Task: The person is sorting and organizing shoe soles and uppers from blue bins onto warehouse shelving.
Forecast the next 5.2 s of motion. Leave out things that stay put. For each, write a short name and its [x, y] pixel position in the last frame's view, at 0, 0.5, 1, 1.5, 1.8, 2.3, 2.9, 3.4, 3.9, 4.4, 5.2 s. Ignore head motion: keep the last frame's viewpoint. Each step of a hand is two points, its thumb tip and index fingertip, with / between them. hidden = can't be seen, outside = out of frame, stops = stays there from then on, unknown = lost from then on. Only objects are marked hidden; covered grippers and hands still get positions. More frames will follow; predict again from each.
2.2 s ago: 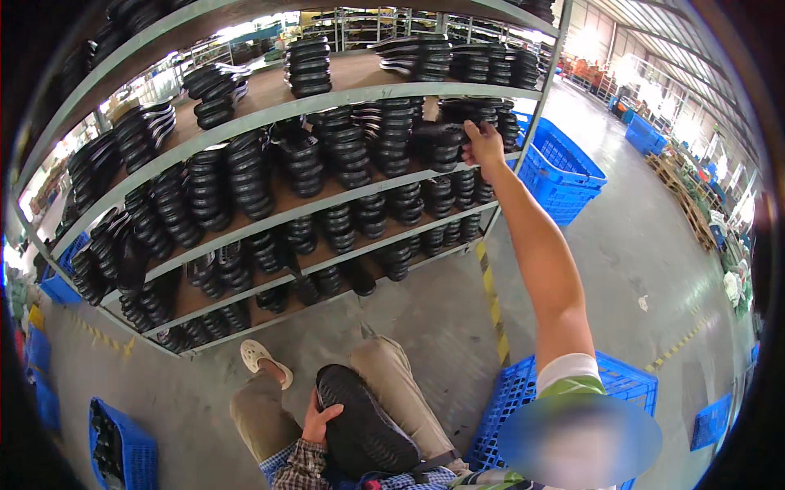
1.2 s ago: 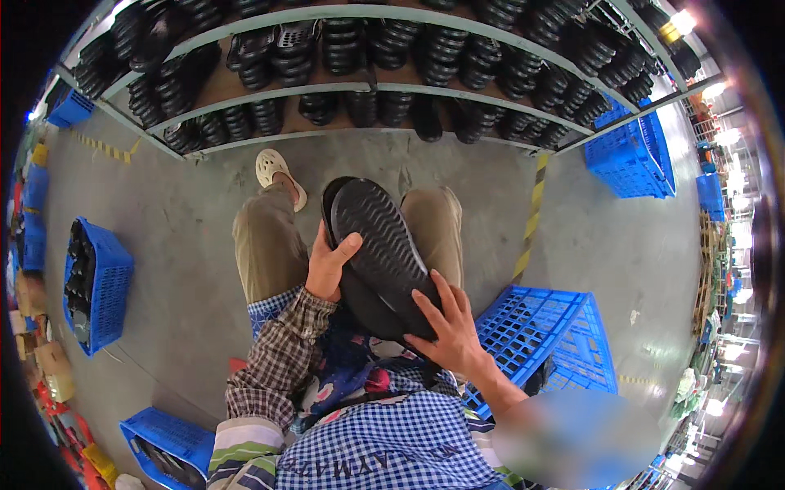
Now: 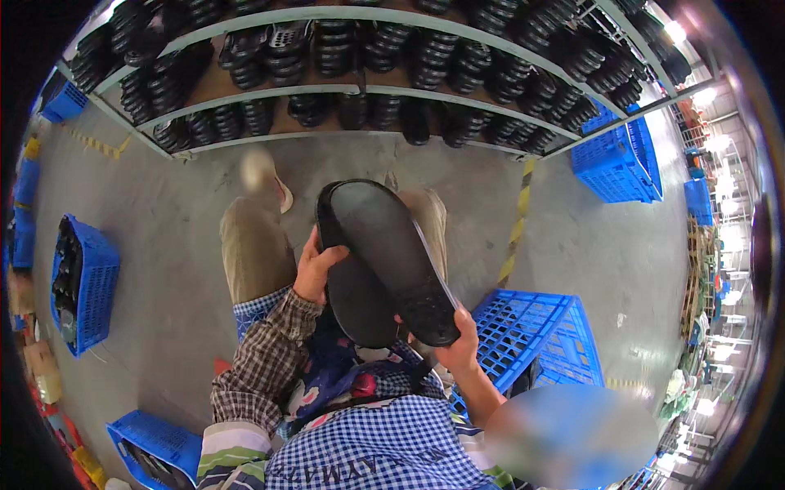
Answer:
black sole with wavy tread: [392, 260] [377, 265] [356, 252] [296, 51] [283, 37] [292, 34] stops
black sole with dimpled heel: [356, 284] [336, 284] [325, 272] [312, 241] [311, 245] [316, 247] [318, 251] [319, 254] [308, 247] [361, 212] [403, 200]
left hand: [344, 249]/[342, 218] [338, 242]/[339, 225] [313, 225]/[317, 217] [285, 216]/[290, 208] [282, 227]/[285, 215] [276, 228]/[286, 217] [278, 230]/[287, 214] [281, 222]/[296, 212] [258, 228]/[269, 210] [254, 222]/[290, 199] [321, 235]/[341, 220]
right hand: [457, 312]/[423, 293] [408, 332]/[407, 310] [404, 313]/[401, 300] [333, 69]/[332, 78] [303, 35]/[302, 44] [302, 41]/[305, 45] [349, 202]/[346, 213] [361, 249]/[353, 263] [361, 288]/[359, 292] [457, 202]/[455, 207] [477, 152]/[470, 157]

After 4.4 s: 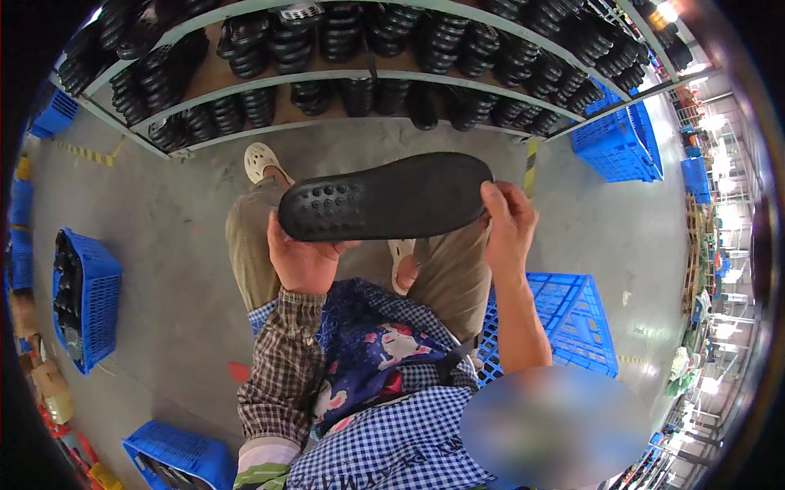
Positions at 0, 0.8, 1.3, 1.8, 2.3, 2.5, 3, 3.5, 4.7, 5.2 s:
black sole with dimpled heel: [386, 200] [431, 187] [434, 184] [555, 147] [620, 63] [601, 54] hidden hidden hidden hidden
black treaded shoe sole: hidden hidden hidden hidden hidden hidden hidden [595, 386] [595, 386] [571, 382]
left hand: [269, 216]/[309, 190] [342, 226]/[360, 209] [376, 239]/[377, 214] [375, 223]/[377, 206] [365, 226]/[367, 221] [363, 230]/[365, 225] [387, 241]/[394, 227] [551, 407]/[586, 406] [480, 293]/[496, 287] [479, 289]/[494, 282]
right hand: [484, 187]/[480, 192] [510, 137]/[500, 142] [374, 264]/[379, 235] [549, 221]/[548, 212] [637, 77]/[631, 78] [614, 61]/[619, 70] [613, 167]/[614, 165] [484, 444]/[479, 454] [461, 394]/[456, 397] [443, 367]/[464, 365]

